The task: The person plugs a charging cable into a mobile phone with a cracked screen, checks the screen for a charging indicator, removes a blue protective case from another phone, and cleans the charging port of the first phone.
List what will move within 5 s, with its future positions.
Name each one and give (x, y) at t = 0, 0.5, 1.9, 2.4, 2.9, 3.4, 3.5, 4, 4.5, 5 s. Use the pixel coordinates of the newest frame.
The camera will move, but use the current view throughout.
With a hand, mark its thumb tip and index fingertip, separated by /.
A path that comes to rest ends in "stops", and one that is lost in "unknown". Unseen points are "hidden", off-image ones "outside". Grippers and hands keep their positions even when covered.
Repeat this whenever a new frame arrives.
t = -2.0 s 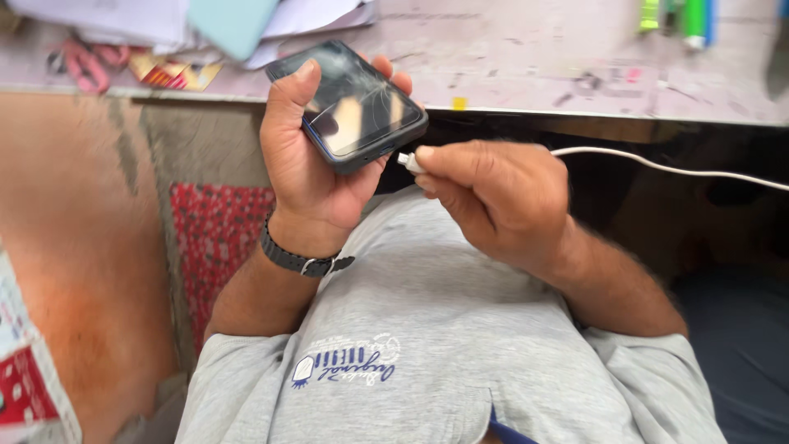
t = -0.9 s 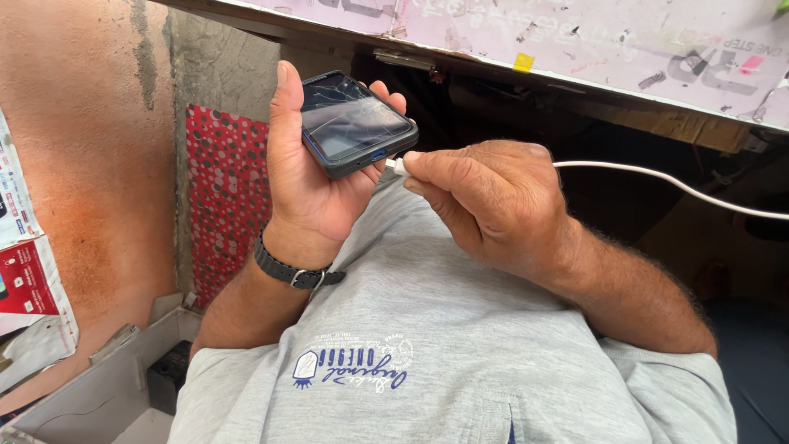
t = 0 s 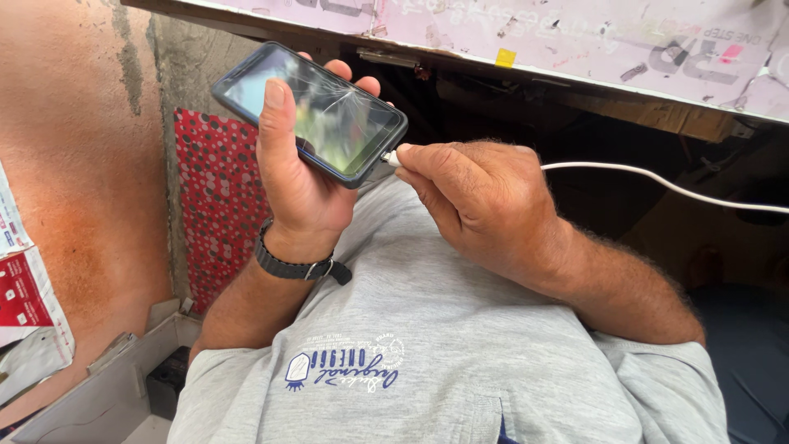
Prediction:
black phone with cracked screen: (313, 113) (309, 102) (304, 91) (389, 142) (446, 127) (488, 78) (488, 79) (490, 77) (488, 80) (489, 85)
white charging cable: (607, 165) (622, 165) (644, 170) (630, 150) (720, 191) (732, 221) (735, 221) (737, 224) (734, 226) (777, 230)
left hand: (266, 90)/(308, 67) (292, 99)/(296, 48) (266, 83)/(307, 37) (342, 76)/(420, 104) (414, 217)/(382, 141) (480, 160)/(479, 106) (484, 163)/(480, 107) (491, 156)/(482, 107) (504, 155)/(492, 104) (519, 152)/(499, 104)
right hand: (394, 174)/(405, 159) (407, 160)/(417, 150) (430, 172)/(443, 144) (421, 179)/(429, 154) (476, 174)/(506, 148) (502, 136)/(537, 105) (502, 135)/(537, 104) (503, 134)/(537, 102) (503, 130)/(534, 100) (541, 161)/(565, 150)

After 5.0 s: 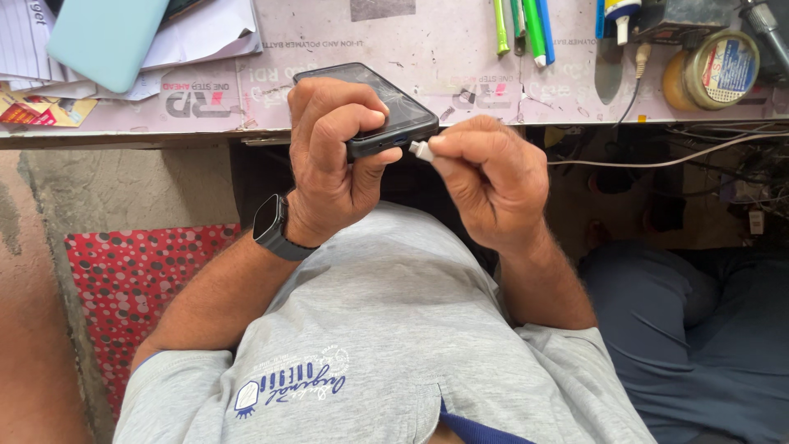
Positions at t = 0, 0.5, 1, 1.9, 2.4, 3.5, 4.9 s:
black phone with cracked screen: (367, 107) (379, 112) (383, 114) (389, 112) (381, 100) (386, 77) (368, 9)
white charging cable: (592, 164) (607, 170) (606, 169) (619, 173) (602, 164) (623, 168) (590, 163)
left hand: (406, 154)/(380, 121) (418, 162)/(392, 131) (435, 163)/(411, 134) (454, 167)/(439, 143) (446, 160)/(432, 137) (308, 37)/(396, 44) outside
right hand: (428, 158)/(441, 145) (428, 165)/(442, 152) (436, 166)/(450, 155) (452, 164)/(465, 157) (443, 156)/(456, 152) (426, 118)/(440, 95) (414, 82)/(427, 76)

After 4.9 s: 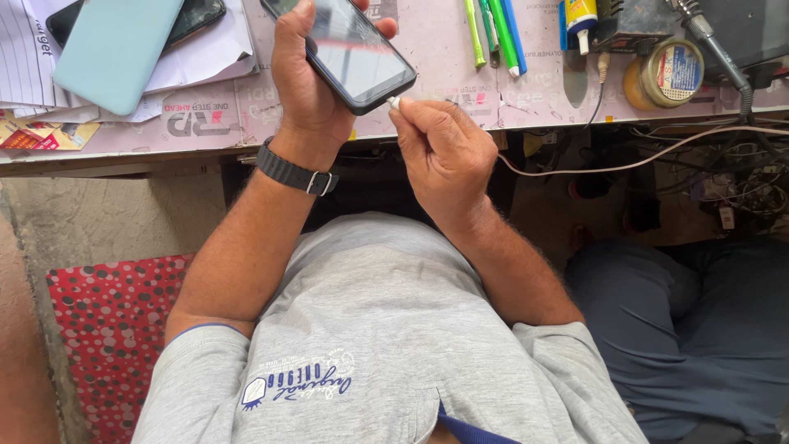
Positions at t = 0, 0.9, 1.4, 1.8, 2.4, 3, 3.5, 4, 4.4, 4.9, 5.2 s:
black phone with cracked screen: (345, 47) (334, 51) (333, 51) (336, 52) (332, 52) (328, 55) (329, 58) stops
white charging cable: (555, 173) (550, 172) (539, 198) (540, 197) (540, 192) (542, 193) (543, 192) (542, 195) (553, 181) (543, 171) (541, 171)
left hand: (303, 9)/outside (311, 26)/(339, 21) (299, 23)/outside (303, 24)/(351, 10) (315, 32)/(336, 8) (314, 41)/(323, 9) (312, 39)/(327, 9) (311, 42)/(320, 8) (285, 26)/(328, 1) (285, 31)/(331, 8) (284, 33)/(330, 12)
right hand: (391, 109)/(402, 104) (396, 115)/(403, 108) (409, 117)/(401, 112) (413, 112)/(403, 110) (420, 108)/(410, 104) (420, 109)/(407, 107) (419, 112)/(406, 111) (418, 110)/(405, 111) (400, 129)/(404, 119) (383, 130)/(388, 121) (383, 130)/(387, 123)

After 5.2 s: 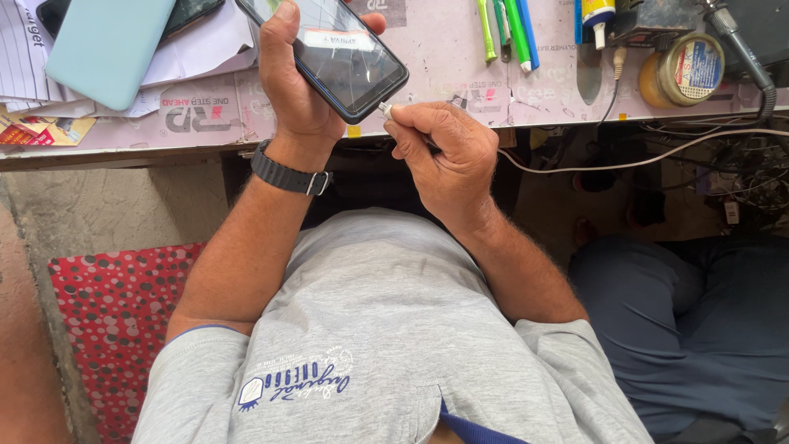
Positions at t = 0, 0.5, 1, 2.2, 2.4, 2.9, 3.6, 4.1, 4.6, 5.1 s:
black phone with cracked screen: (328, 46) (331, 49) (327, 49) (316, 54) (316, 55) (316, 55) (323, 56) (317, 43) (333, 69) (280, 201)
white charging cable: (555, 170) (558, 168) (556, 164) (557, 165) (558, 166) (559, 167) (559, 169) (606, 163) (619, 147) (619, 147)
left hand: (284, 15)/outside (289, 15)/(339, 5) (289, 19)/(328, 7) (295, 38)/(312, 7) (297, 40)/(315, 10) (297, 39)/(314, 10) (298, 34)/(319, 8) (242, 10)/outside (274, 18)/(337, 4) (232, 161)/(283, 159)
right hand: (389, 122)/(393, 116) (393, 119)/(398, 116) (394, 116)/(402, 100) (398, 113)/(405, 105) (399, 114)/(406, 106) (398, 114)/(404, 109) (396, 116)/(402, 110) (424, 15)/(440, 2) (353, 179)/(378, 70) (300, 232)/(292, 193)

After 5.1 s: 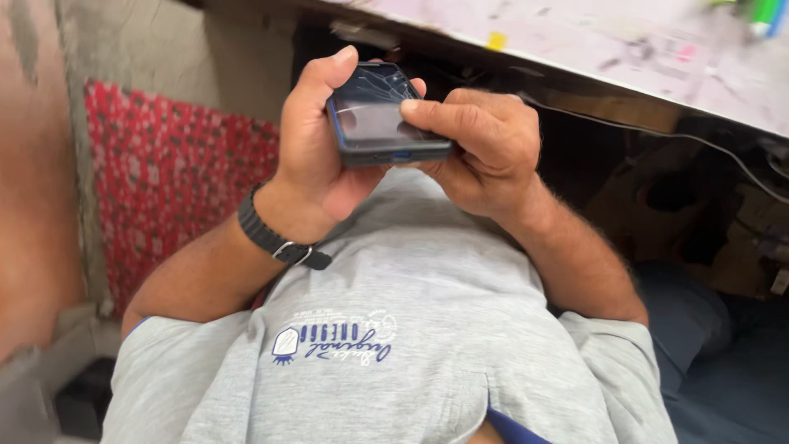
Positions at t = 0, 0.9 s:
black phone with cracked screen: (382, 112) (279, 147)
left hand: (344, 44)/(397, 65) (213, 110)/(256, 110)
right hand: (394, 156)/(408, 107) (312, 188)/(295, 139)

